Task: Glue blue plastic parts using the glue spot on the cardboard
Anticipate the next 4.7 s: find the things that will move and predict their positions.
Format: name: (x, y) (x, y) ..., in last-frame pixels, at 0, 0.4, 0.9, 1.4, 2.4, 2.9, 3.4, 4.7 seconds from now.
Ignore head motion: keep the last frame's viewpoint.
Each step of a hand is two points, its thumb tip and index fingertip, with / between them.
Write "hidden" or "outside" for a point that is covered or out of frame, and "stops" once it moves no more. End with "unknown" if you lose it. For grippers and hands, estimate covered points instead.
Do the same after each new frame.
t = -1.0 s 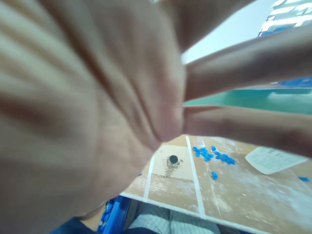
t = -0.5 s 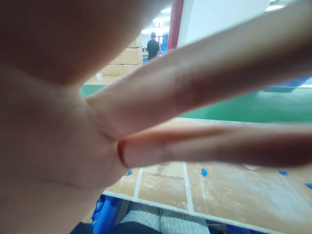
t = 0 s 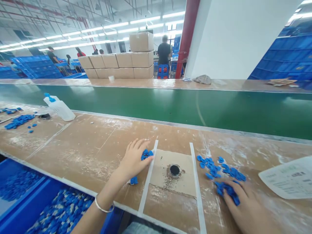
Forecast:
blue and white plastic body: hidden hidden hidden (146, 171) (146, 174) (149, 176) (164, 189) hidden
small blue plastic cover: hidden hidden hidden (195, 198) (181, 182) (174, 174) (174, 187) hidden
left hand: (152, 156)/(152, 143) (152, 160)/(156, 155) (145, 174)/(152, 167) (143, 174)/(146, 167) (147, 177)/(148, 170) (148, 181)/(151, 171) (164, 191)/(162, 179) unknown

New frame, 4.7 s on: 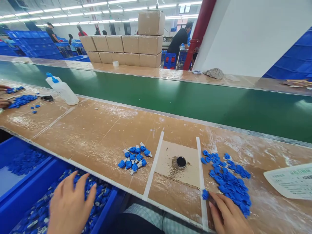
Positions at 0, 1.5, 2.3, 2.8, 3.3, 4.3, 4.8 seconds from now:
blue and white plastic body: (142, 163) (147, 166) (172, 184) (165, 188) hidden hidden hidden
small blue plastic cover: (205, 194) (183, 165) (179, 183) (166, 186) hidden hidden hidden
blue and white plastic body: hidden hidden (133, 167) (133, 167) (133, 167) (138, 171) (141, 172)
small blue plastic cover: hidden hidden hidden hidden hidden (204, 191) (181, 165)
right hand: (212, 205)/(209, 193) (186, 171)/(187, 156) (182, 187)/(184, 170) (173, 196)/(176, 180) (227, 212)/(223, 198) (205, 195)/(202, 187) (183, 169)/(180, 160)

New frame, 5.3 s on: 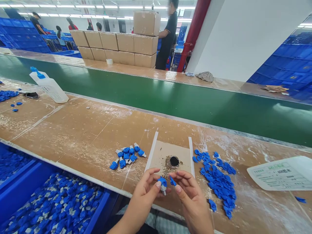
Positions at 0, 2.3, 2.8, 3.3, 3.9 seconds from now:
blue and white plastic body: hidden (144, 168) (145, 167) (146, 167) (157, 176)
small blue plastic cover: hidden (203, 204) (201, 209) (185, 177) (173, 168)
left hand: (163, 180)/(161, 170) (143, 171)/(144, 164) (144, 171)/(146, 164) (146, 171)/(147, 160) (157, 176)/(157, 169)
right hand: (177, 186)/(178, 174) (203, 214)/(202, 204) (200, 213)/(199, 203) (184, 185)/(187, 170) (174, 172)/(176, 159)

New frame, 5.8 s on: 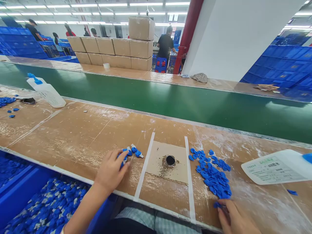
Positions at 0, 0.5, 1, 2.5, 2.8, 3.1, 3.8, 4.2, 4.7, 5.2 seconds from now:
blue and white plastic body: (138, 153) (141, 158) (140, 163) (163, 181) (156, 182) (93, 177) hidden hidden hidden hidden
small blue plastic cover: (217, 205) (208, 204) hidden (167, 181) (157, 181) (93, 176) hidden hidden hidden hidden
blue and white plastic body: hidden hidden hidden (133, 149) (133, 149) (133, 149) (133, 148) (141, 150) (142, 162) (146, 164)
small blue plastic cover: hidden hidden hidden hidden hidden hidden hidden hidden (182, 170) (168, 166)
left hand: (126, 161)/(127, 153) (141, 159)/(142, 155) (140, 165)/(143, 160) (164, 180)/(161, 174) (165, 185)/(159, 175) (100, 176)/(98, 172) (136, 148)/(135, 147) (140, 151)/(140, 151) (140, 163)/(142, 165) (147, 168)/(150, 159)
right hand: (222, 206)/(219, 204) (217, 211)/(208, 201) unknown

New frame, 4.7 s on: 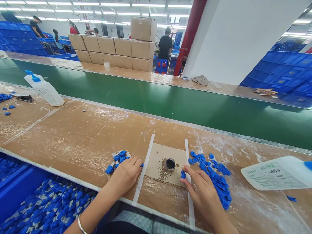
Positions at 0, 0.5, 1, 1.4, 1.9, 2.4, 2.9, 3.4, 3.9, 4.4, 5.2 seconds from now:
blue and white plastic body: (142, 165) (147, 168) (163, 185) (162, 186) (73, 188) hidden hidden hidden hidden hidden hidden
small blue plastic cover: (183, 175) (169, 170) (170, 184) (162, 184) (73, 186) hidden hidden hidden hidden hidden hidden
blue and white plastic body: hidden (129, 159) (129, 159) (129, 159) (129, 159) (129, 160) (136, 162) (147, 182) (146, 179) (147, 180) (160, 186)
small blue plastic cover: hidden hidden hidden hidden hidden hidden hidden hidden hidden (172, 169) (169, 184)
left hand: (140, 166)/(142, 167) (147, 171)/(151, 162) (164, 183)/(163, 171) (167, 189)/(164, 174) (82, 184)/(81, 181) (128, 162)/(131, 157) (132, 163)/(137, 163) (154, 185)/(151, 182) (151, 181)/(152, 176) (148, 183)/(150, 173) (161, 187)/(158, 171)
right hand: (184, 180)/(184, 166) (171, 174)/(171, 161) (172, 189)/(174, 172) (165, 195)/(164, 182) (205, 181)/(204, 177) (198, 187)/(191, 186) (193, 185)/(190, 185) (194, 193)/(190, 187) (194, 196)/(190, 188) (174, 173)/(173, 159) (171, 188)/(172, 171)

